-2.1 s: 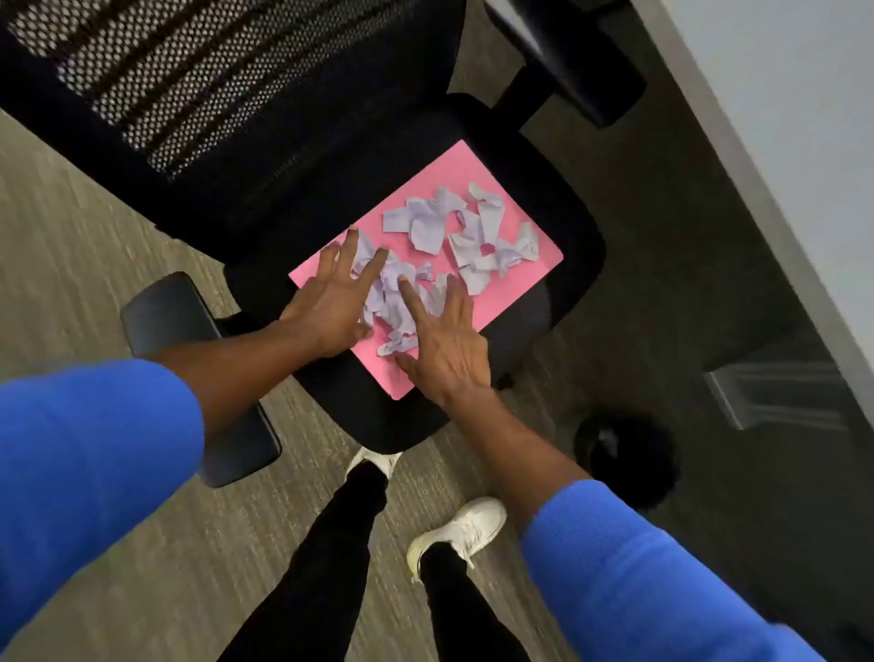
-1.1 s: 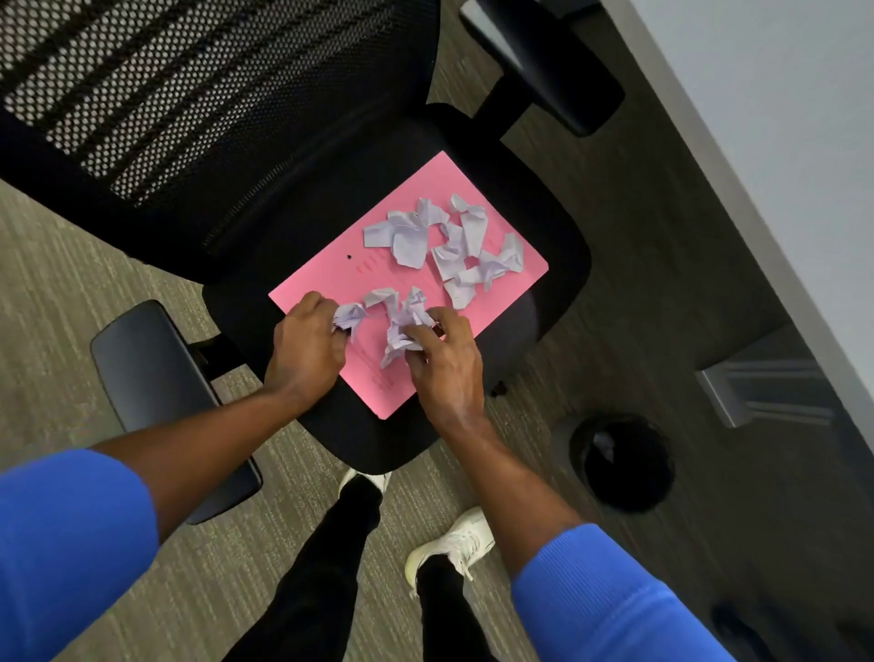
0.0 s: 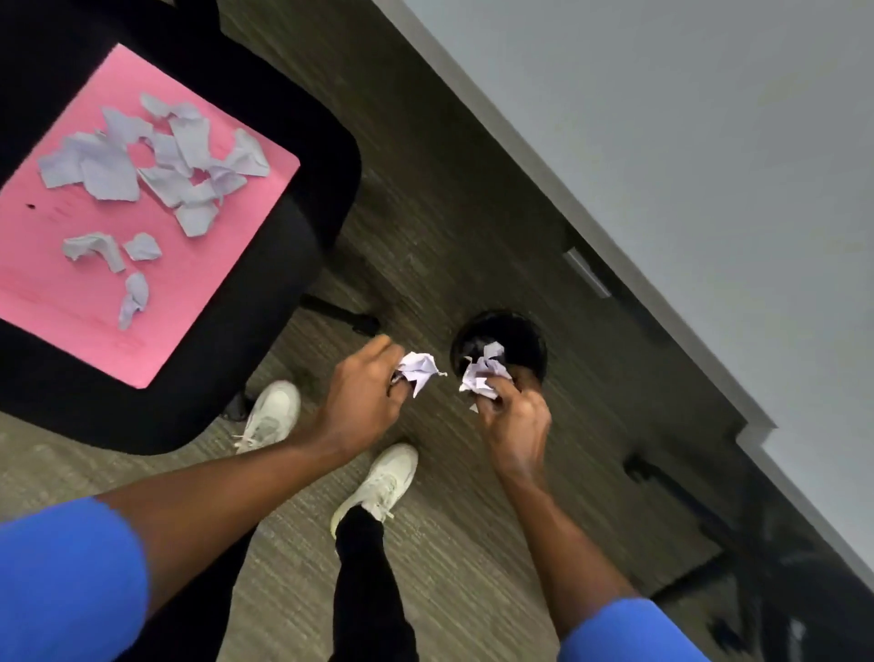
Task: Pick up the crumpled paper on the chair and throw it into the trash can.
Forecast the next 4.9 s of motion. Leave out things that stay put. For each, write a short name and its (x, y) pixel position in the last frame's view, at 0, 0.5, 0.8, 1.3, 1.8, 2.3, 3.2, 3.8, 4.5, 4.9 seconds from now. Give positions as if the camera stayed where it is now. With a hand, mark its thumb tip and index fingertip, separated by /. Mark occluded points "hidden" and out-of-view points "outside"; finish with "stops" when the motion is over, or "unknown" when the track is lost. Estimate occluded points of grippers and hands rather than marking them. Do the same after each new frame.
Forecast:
crumpled white paper scraps: (418, 369) (490, 355) (502, 354) (486, 340) hidden hidden hidden hidden hidden hidden
crumpled white paper scraps: (485, 371) (521, 364) (525, 361) (501, 350) hidden hidden hidden hidden hidden hidden
crumpled white paper scraps: (120, 265) (120, 265) (120, 265) (120, 265) (120, 265) (120, 265) (156, 246) (148, 271) (407, 323) (488, 360)
crumpled white paper scraps: (228, 166) (228, 166) (228, 166) (228, 166) (228, 166) (228, 166) (206, 206) (256, 235) (467, 348) (523, 375)
left hand: (398, 385)/(396, 380) (475, 364)/(474, 351) (497, 362)/(496, 350) (492, 376)/(483, 366) (393, 345)/(383, 353) (194, 275)/(63, 214) (148, 256)/(149, 247) (138, 286)/(145, 281) (397, 330)/(399, 326) (469, 360)/(473, 351)
right hand: (480, 406)/(477, 382) (518, 383)/(519, 372) (518, 377)/(521, 366) (511, 383)/(514, 361) (425, 342)/(437, 308) (211, 237)/(250, 151) (184, 217)/(187, 202) (232, 229)/(235, 224) (455, 337)/(459, 352) (511, 367)/(520, 369)

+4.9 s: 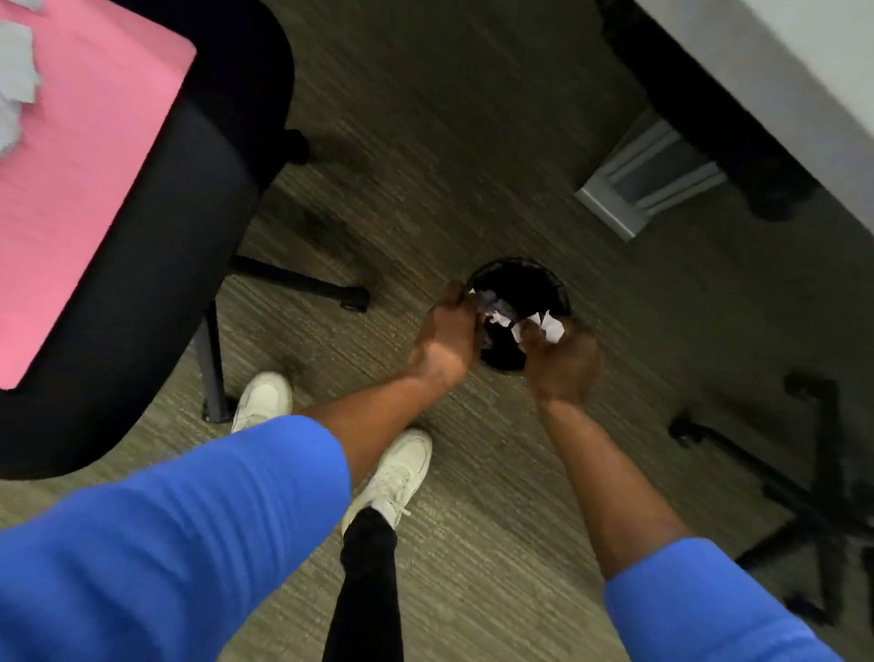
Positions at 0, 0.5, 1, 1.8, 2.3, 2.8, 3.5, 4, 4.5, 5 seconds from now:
crumpled white paper scraps: (494, 314) (523, 301) (496, 309) hidden hidden hidden hidden hidden hidden hidden
crumpled white paper scraps: (541, 328) (559, 314) hidden hidden hidden hidden hidden hidden hidden hidden
crumpled white paper scraps: outside outside outside outside outside outside outside outside (102, 155) (419, 242)
crumpled white paper scraps: (14, 75) (14, 75) (14, 75) (14, 75) (14, 75) outside (124, 125) (244, 204) (352, 229) (492, 285)
left hand: (469, 316)/(474, 305) (510, 304)/(507, 303) (502, 336)/(493, 307) (316, 259)/(312, 266) outside outside outside outside (99, 147)/(95, 149) (429, 254)/(420, 245)
right hand: (524, 317)/(536, 320) (545, 312)/(558, 319) (529, 328)/(545, 311) (371, 219)/(381, 186) (4, 94)/outside outside (72, 114)/(67, 102) (200, 192)/(205, 189) (326, 227)/(323, 213) (481, 272)/(484, 275)

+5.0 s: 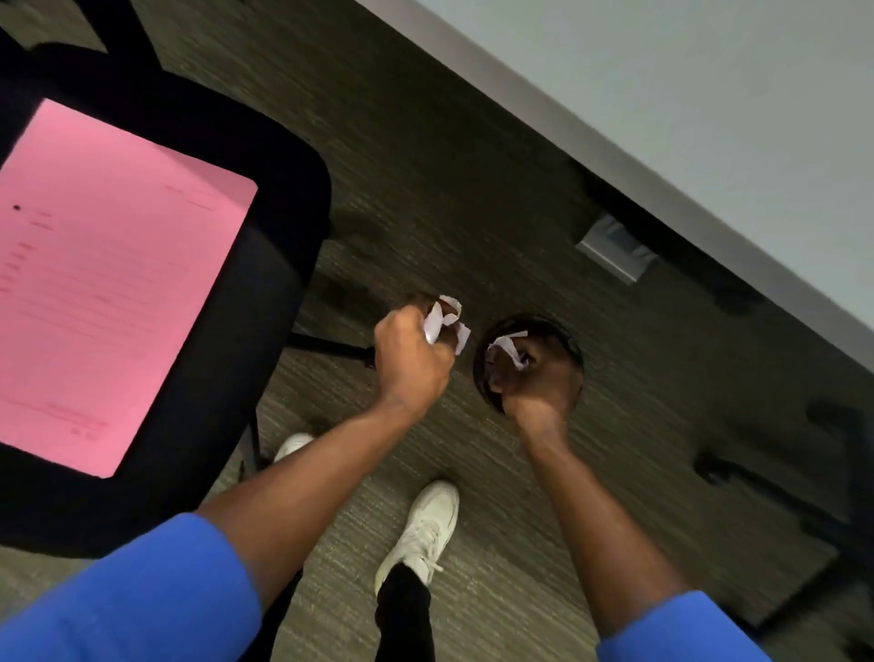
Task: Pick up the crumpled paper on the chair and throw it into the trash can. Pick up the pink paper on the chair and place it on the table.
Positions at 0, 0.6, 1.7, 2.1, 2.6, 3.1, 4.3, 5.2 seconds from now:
pink paper folder: (102, 287) (102, 287) (102, 287) (102, 287) (87, 292) (74, 333) hidden hidden
crumpled white paper scraps: (445, 322) (530, 365) hidden hidden hidden hidden hidden hidden
crumpled white paper scraps: (509, 348) (557, 380) hidden hidden hidden hidden hidden hidden
left hand: (454, 332)/(447, 325) (546, 374)/(530, 367) (443, 364)/(441, 367) (181, 288)/(198, 291) outside outside unknown
right hand: (500, 342)/(503, 343) (548, 382)/(551, 379) (490, 363)/(483, 349) (302, 335)/(297, 313) (154, 340)/(192, 319) (170, 378)/(189, 341) unknown

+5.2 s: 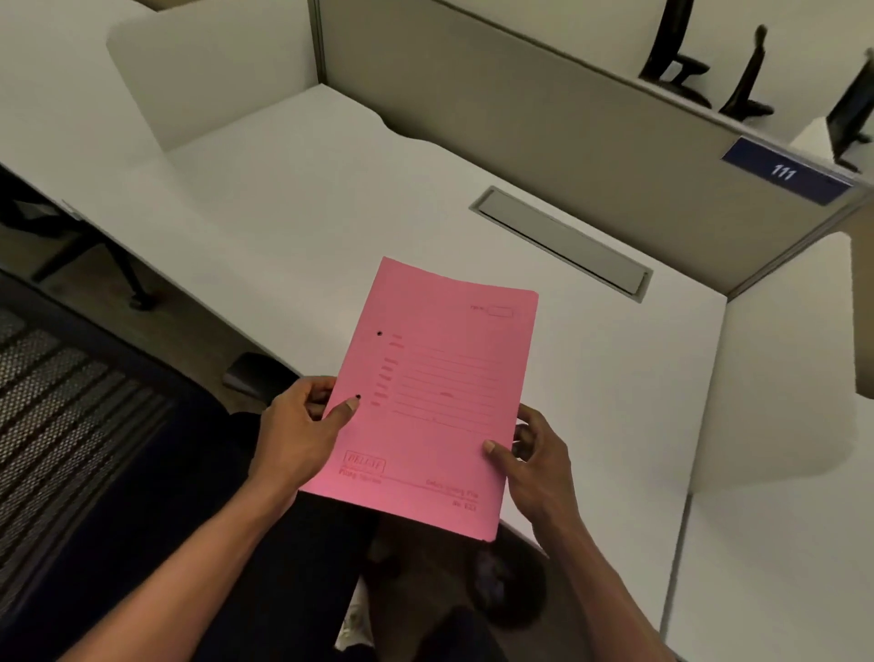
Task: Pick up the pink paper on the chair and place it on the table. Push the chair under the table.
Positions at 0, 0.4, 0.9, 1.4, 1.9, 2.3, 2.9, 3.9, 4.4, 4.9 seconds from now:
pink paper folder: (430, 396) (425, 337) (442, 285) (434, 224) (433, 202) (433, 197) (438, 191) (428, 187) stops
left hand: (355, 397)/(341, 383) (357, 331)/(344, 322) (394, 274)/(382, 264) (403, 215)/(382, 198) (421, 207)/(395, 179) (421, 202)/(396, 170) (419, 187)/(406, 167) (321, 388)/(314, 397) (285, 567)/(273, 574) outside
right hand: (485, 435)/(504, 407) (475, 369)/(489, 342) (484, 317)/(485, 284) (462, 254)/(467, 230) (449, 226)/(460, 215) (453, 217)/(465, 210) (458, 222)/(468, 214) (438, 394)/(440, 384) (426, 520)/(425, 514) (408, 647)/(407, 636)

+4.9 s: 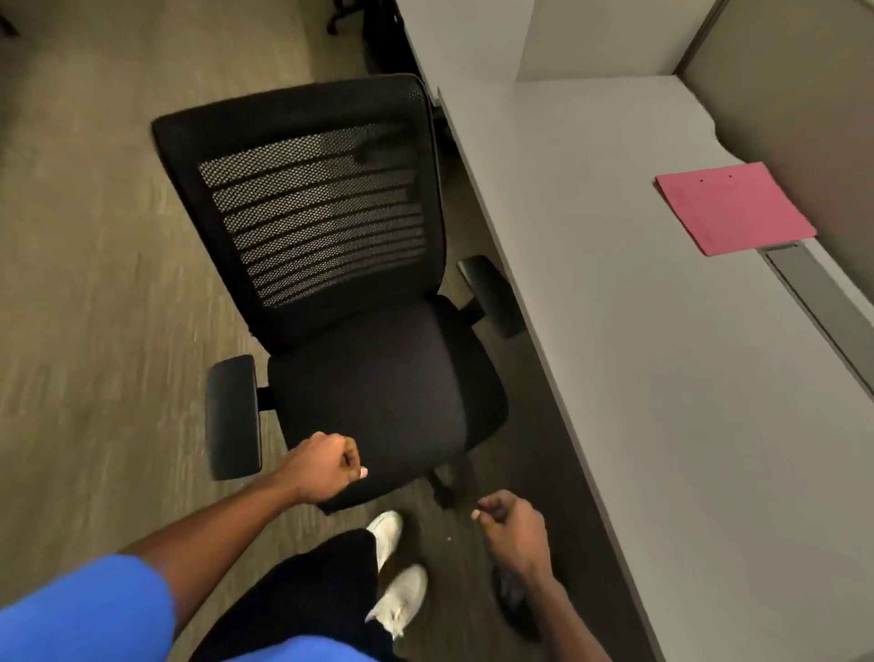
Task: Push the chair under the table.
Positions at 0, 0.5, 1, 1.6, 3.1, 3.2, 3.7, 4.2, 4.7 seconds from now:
black mesh office chair: (355, 321) (355, 321) (392, 324) (392, 326) (351, 350) (345, 345) (370, 375) (372, 378) (420, 379)
left hand: (368, 473)/(351, 475) (249, 436)/(236, 442) (167, 286)/(160, 286) (187, 184)/(197, 177) outside/(41, 261) outside/(78, 210) (80, 202)/(169, 175) (130, 206)/(198, 187) (229, 206)/(276, 196)
right hand: (474, 517)/(477, 511) (355, 518)/(362, 505) (199, 448)/(236, 402) (190, 464)/(219, 421) outside/(28, 401) outside/(2, 376) (29, 323)/(97, 367) (123, 329)/(160, 367) (248, 334)/(283, 373)

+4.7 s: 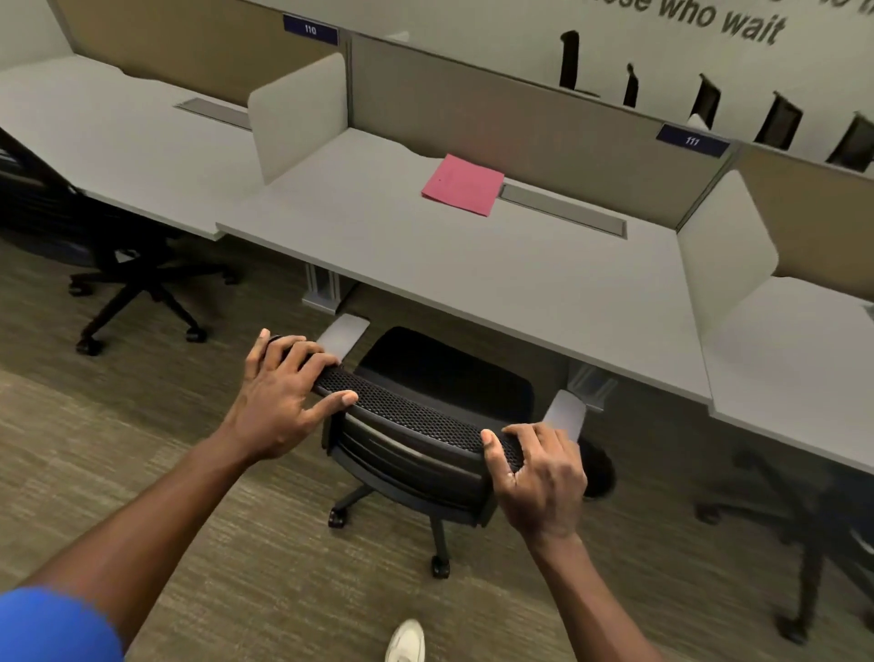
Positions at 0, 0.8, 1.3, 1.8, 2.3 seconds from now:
black mesh office chair: (423, 430) (455, 344) (455, 315) (453, 306) (462, 301)
left hand: (347, 392)/(335, 365) (402, 300)/(387, 285) (411, 269)/(398, 262) (423, 266)/(404, 257) (425, 260)/(406, 251)
right hand: (492, 430)/(509, 439) (517, 333)/(529, 343) (522, 298)/(534, 312) (541, 286)/(553, 305) (540, 277)/(551, 297)

